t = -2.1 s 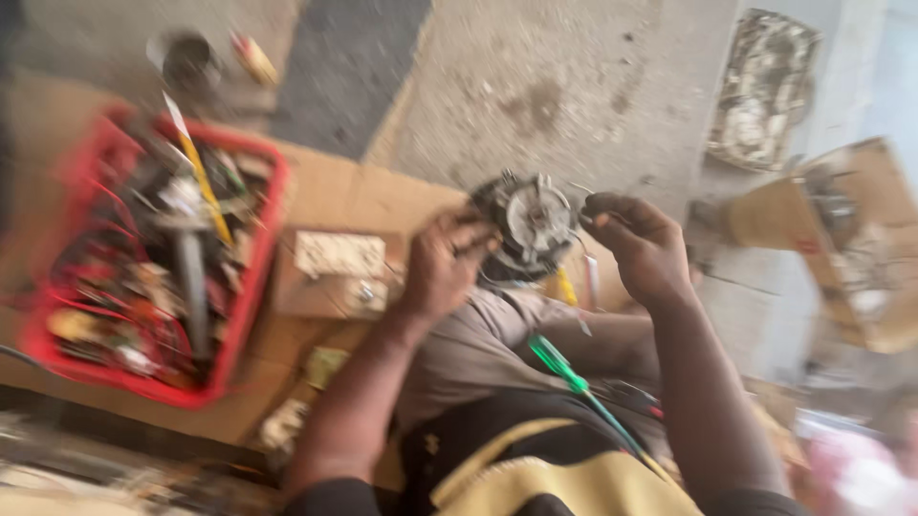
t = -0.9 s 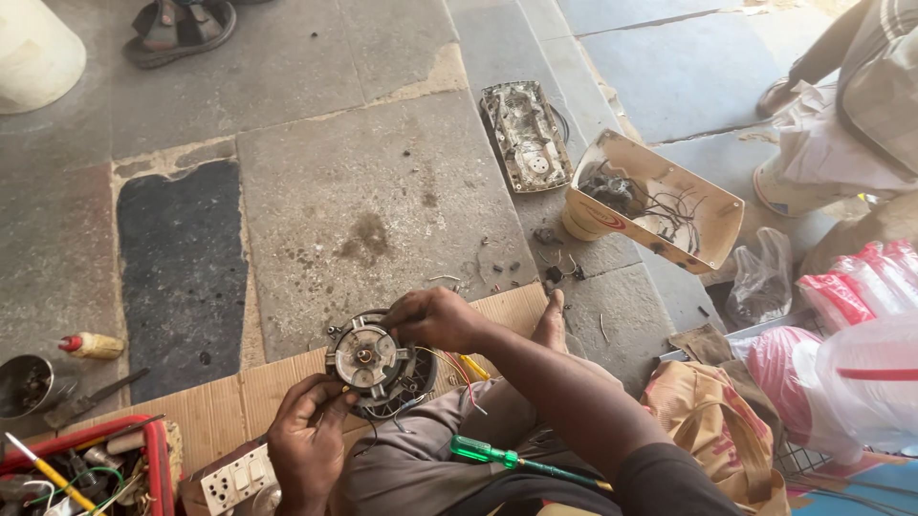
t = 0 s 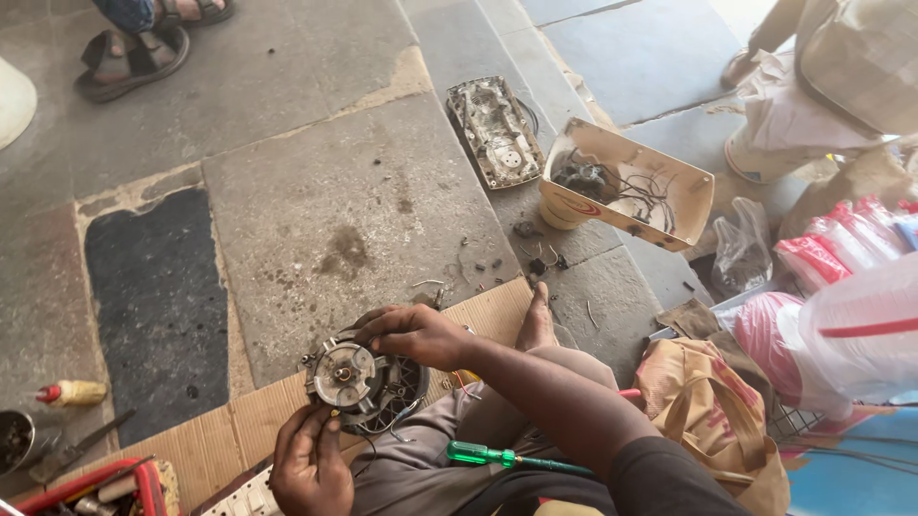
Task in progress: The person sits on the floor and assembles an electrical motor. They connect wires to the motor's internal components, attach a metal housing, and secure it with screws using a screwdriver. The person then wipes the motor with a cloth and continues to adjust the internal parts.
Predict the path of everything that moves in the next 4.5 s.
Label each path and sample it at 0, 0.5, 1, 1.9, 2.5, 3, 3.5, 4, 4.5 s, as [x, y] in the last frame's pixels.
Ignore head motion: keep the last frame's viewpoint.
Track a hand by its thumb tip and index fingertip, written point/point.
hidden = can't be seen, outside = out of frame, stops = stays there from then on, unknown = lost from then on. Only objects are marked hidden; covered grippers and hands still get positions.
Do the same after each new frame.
round metal electric motor: [354, 378] [362, 375] [363, 386] [377, 367] [374, 363] [381, 360] [381, 360] [378, 363] [361, 373]
small steel spanner: [482, 344] [482, 344] [481, 342] [480, 339] [452, 303] [427, 328] [427, 327] [425, 325] [404, 341]
left hand: [334, 419]/[326, 408] [338, 420]/[328, 409] [350, 435]/[335, 428] [363, 412]/[354, 403] [390, 405]/[344, 345] [389, 398]/[344, 350] [376, 401]/[359, 401] [371, 403]/[357, 399] [348, 415]/[341, 407]
right hand: [379, 348]/[359, 340] [462, 306]/[453, 297] [465, 353]/[465, 346] [474, 337]/[476, 332] [441, 348]/[433, 310] [417, 372]/[408, 333] [412, 378]/[406, 334] [412, 384]/[425, 353] [396, 398]/[386, 344]

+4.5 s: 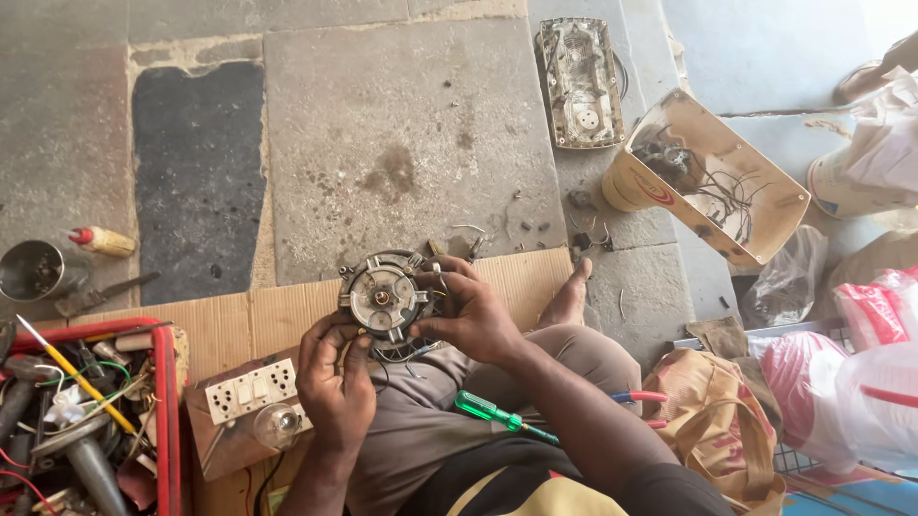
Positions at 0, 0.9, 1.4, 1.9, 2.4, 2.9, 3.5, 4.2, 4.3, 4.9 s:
round metal electric motor: [386, 300] [368, 306] [393, 308] [396, 306] [402, 305] stops
small steel spanner: [438, 281] [436, 299] [461, 271] [487, 241] [478, 262] [478, 272] [477, 262] [480, 262] stops
left hand: [365, 337]/[360, 328] [327, 298]/[344, 298] [392, 334]/[377, 330] [413, 370]/[370, 349] [410, 333]/[385, 256] [410, 338]/[388, 259] [416, 334]/[390, 258] stops
right hand: [414, 334]/[416, 278] [406, 320]/[411, 281] [391, 233]/[385, 265] [455, 253]/[451, 234] [444, 292]/[448, 273] [443, 294]/[448, 270] [445, 296]/[449, 263] [448, 296]/[454, 260] stops

